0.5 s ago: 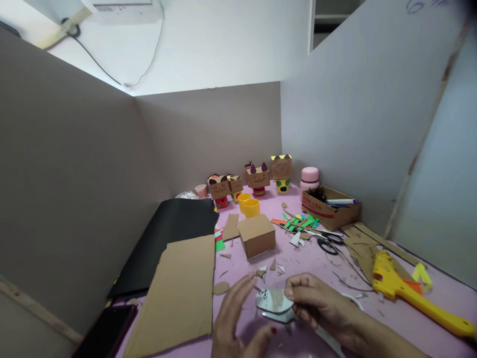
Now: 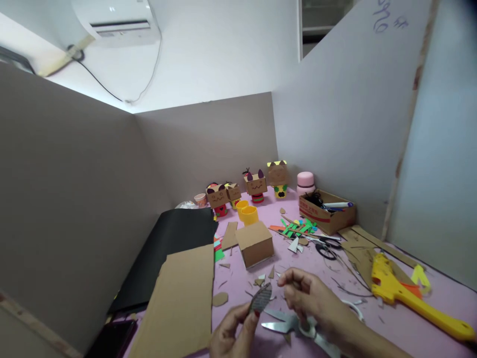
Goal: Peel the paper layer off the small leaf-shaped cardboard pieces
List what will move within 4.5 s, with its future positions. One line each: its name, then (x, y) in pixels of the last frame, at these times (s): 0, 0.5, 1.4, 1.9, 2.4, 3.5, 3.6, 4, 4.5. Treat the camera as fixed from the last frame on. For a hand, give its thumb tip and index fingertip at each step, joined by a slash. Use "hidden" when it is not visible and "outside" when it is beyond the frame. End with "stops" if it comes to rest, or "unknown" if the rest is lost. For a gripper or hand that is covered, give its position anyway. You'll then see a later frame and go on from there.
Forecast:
leaf-shaped cardboard piece with white backing: hidden hidden hidden hidden (270, 296) (258, 293) stops
leaf-shaped cardboard piece with printed text backing: (276, 317) (277, 308) (273, 306) (270, 295) (273, 296) (275, 289) stops
right hand: (281, 290)/(279, 295) (276, 308)/(284, 316) (271, 307)/(276, 314) (269, 312)/(265, 298) (273, 310)/(270, 307) (272, 287)/(268, 285) (271, 291)/(269, 286) (271, 299)/(271, 291) (271, 302)/(271, 292)

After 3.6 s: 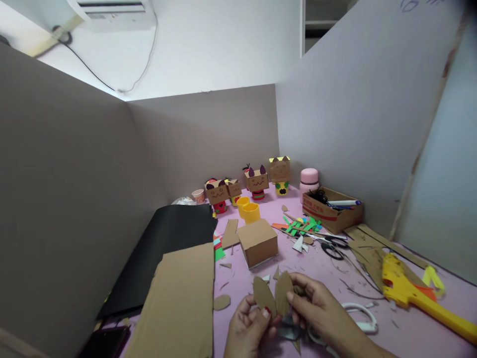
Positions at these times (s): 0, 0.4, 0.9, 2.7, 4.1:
leaf-shaped cardboard piece with white backing: (264, 297) (265, 297) (264, 298) (279, 323) (270, 308)
left hand: (274, 308)/(264, 301) (275, 309)/(266, 302) (276, 311)/(267, 303) (261, 302)/(270, 324) (274, 305)/(271, 320)
right hand: (279, 295)/(276, 288) (279, 303)/(279, 295) (279, 307)/(279, 296) unknown

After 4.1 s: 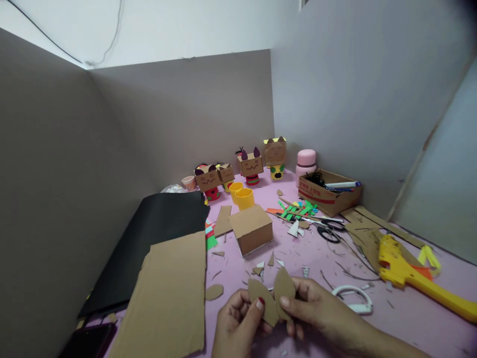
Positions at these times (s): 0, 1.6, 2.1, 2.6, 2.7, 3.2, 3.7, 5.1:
leaf-shaped cardboard piece with white backing: (262, 300) hidden (268, 289) (267, 294) (267, 297) (265, 310) (264, 309) (254, 304)
leaf-shaped cardboard piece with printed text backing: (284, 292) (287, 289) (290, 282) (289, 286) (288, 287) (287, 295) (286, 293) (274, 305)
right hand: (285, 302)/(274, 311) (275, 315)/(275, 306) (275, 302)/(278, 297) unknown

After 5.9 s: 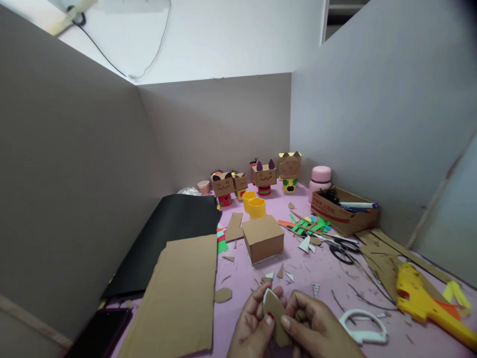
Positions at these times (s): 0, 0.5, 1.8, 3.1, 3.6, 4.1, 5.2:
leaf-shaped cardboard piece with white backing: (268, 296) (269, 297) (260, 301) (271, 305) (264, 305) (264, 308) (274, 317)
left hand: (273, 314)/(268, 286) (276, 321)/(272, 286) (278, 332)/(265, 283) (271, 306)/(271, 295) (281, 331)/(274, 292) (280, 332)/(272, 300) (272, 319)/(275, 297)
right hand: (278, 316)/(288, 325) (282, 313)/(279, 327) (286, 317)/(287, 338) (280, 325)/(290, 341) (286, 325)/(286, 339) (287, 328)/(282, 337) (286, 344)/(298, 357)

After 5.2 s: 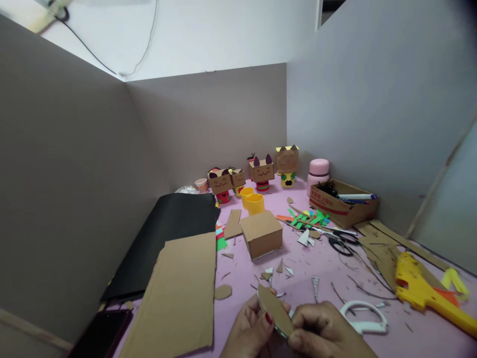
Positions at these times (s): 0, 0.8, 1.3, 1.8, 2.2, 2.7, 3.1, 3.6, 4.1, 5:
leaf-shaped cardboard piece with white backing: (273, 313) (271, 314) (271, 314) (269, 314) (277, 312) (274, 314) (262, 310) (273, 307) (274, 311) (270, 308)
left hand: (271, 316)/(274, 293) (271, 319)/(275, 295) (271, 318)/(273, 290) (281, 334)/(270, 293) (269, 300)/(272, 291) (268, 301)/(273, 290) (272, 328)/(272, 296) (273, 306)/(275, 311) (272, 304)/(274, 315) (271, 301)/(271, 303)
right hand: (286, 340)/(298, 351) (287, 342)/outside (288, 345)/(285, 349) (290, 319)/(290, 337) (287, 316)/(290, 334) (285, 313)/(291, 330) (291, 325)/(291, 334) (285, 321)/(285, 336) (286, 340)/(283, 336) (284, 330)/(275, 330)

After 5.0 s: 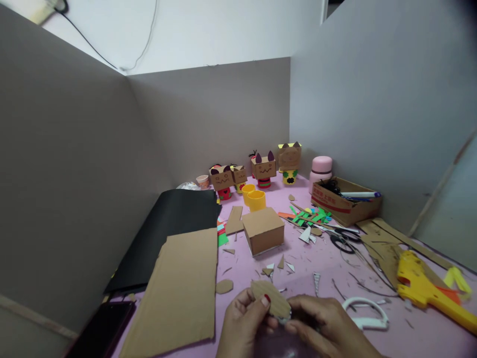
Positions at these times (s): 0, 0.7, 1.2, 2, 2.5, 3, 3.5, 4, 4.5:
leaf-shaped cardboard piece with white backing: (271, 302) (273, 302) (274, 301) (269, 292) (275, 297) (270, 294) (271, 294) (268, 302) (266, 299)
leaf-shaped cardboard piece with printed text backing: (271, 298) (273, 299) (275, 297) (284, 300) (293, 277) (304, 271) (294, 277) (282, 299) (279, 304)
left hand: (272, 295)/(272, 298) (278, 301)/(275, 299) (275, 300)/(268, 282) (290, 326)/(275, 284) (277, 311)/(270, 275) (269, 303)/(267, 273) (272, 308)/(267, 274) (281, 320)/(272, 282) (278, 318)/(274, 284)
right hand: (285, 324)/(276, 324) (286, 310)/(289, 334) (289, 301)/(298, 329) (292, 298)/(294, 312) (295, 283)/(299, 299) (306, 297)/(313, 301) (298, 276)/(301, 298) (291, 291)/(297, 320) (287, 301)/(296, 332)

